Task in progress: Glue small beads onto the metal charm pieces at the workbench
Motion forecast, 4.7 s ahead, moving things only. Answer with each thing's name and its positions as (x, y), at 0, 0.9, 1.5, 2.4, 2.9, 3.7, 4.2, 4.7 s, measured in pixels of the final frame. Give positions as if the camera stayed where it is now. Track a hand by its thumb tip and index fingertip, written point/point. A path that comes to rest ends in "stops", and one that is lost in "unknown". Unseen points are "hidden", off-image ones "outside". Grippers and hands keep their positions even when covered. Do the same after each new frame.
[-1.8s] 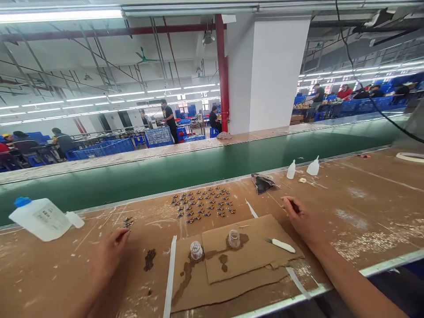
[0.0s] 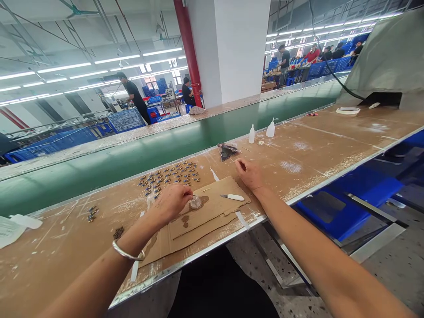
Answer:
small metal charm: (194, 196) (175, 207) (117, 244) (146, 214) (111, 252) (111, 266) (113, 264) (116, 263)
thin wooden stick: hidden (232, 162) (227, 166) (228, 165) (222, 168) (218, 169) (222, 168) (226, 167)
left hand: (190, 196)/(192, 201) (174, 208)/(174, 211) (114, 247)/(117, 249) (144, 215)/(146, 219) (104, 254)/(107, 256) (107, 266)/(110, 273) (111, 263)/(111, 272) (114, 262)/(113, 271)
right hand: (233, 164)/(235, 163) (233, 164)/(236, 165) (231, 167)/(235, 171) (232, 165)/(237, 168) (225, 168)/(233, 172) (222, 169)/(231, 171) (226, 168)/(234, 171) (230, 169)/(235, 170)

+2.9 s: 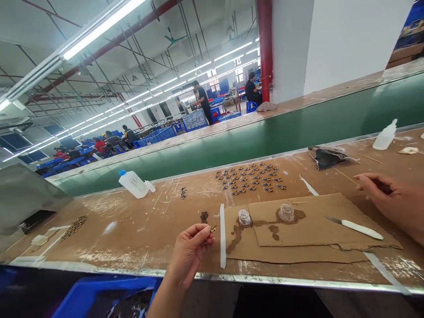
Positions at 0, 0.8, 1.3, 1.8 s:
small metal charm: (213, 229) (206, 238) stops
left hand: (210, 229)/(208, 231) (205, 238)/(205, 244) stops

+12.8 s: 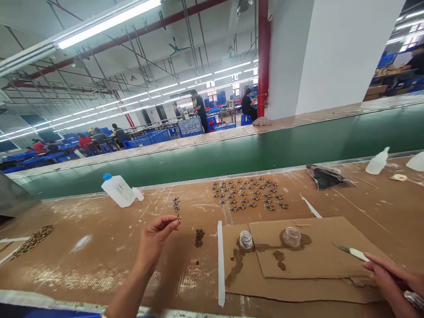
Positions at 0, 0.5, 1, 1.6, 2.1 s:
small metal charm: (178, 217) (230, 230) (296, 223) (303, 223) (304, 227)
white-handled knife: hidden (364, 250) (376, 252) (383, 252) (382, 253)
left hand: (177, 222)/(176, 220) (230, 234)/(227, 231) (292, 222)/(295, 229) (299, 222)/(299, 229) (300, 224)/(300, 233)

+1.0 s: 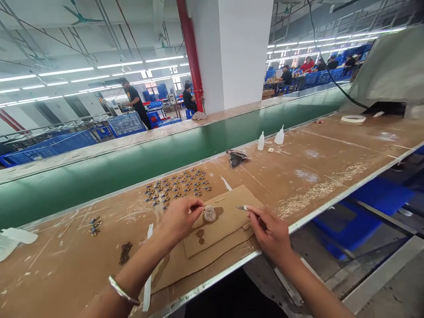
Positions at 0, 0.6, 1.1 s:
small metal charm: (205, 207) (213, 204) (213, 207)
left hand: (201, 208)/(204, 212) (210, 204)/(211, 210) (209, 206)/(211, 213)

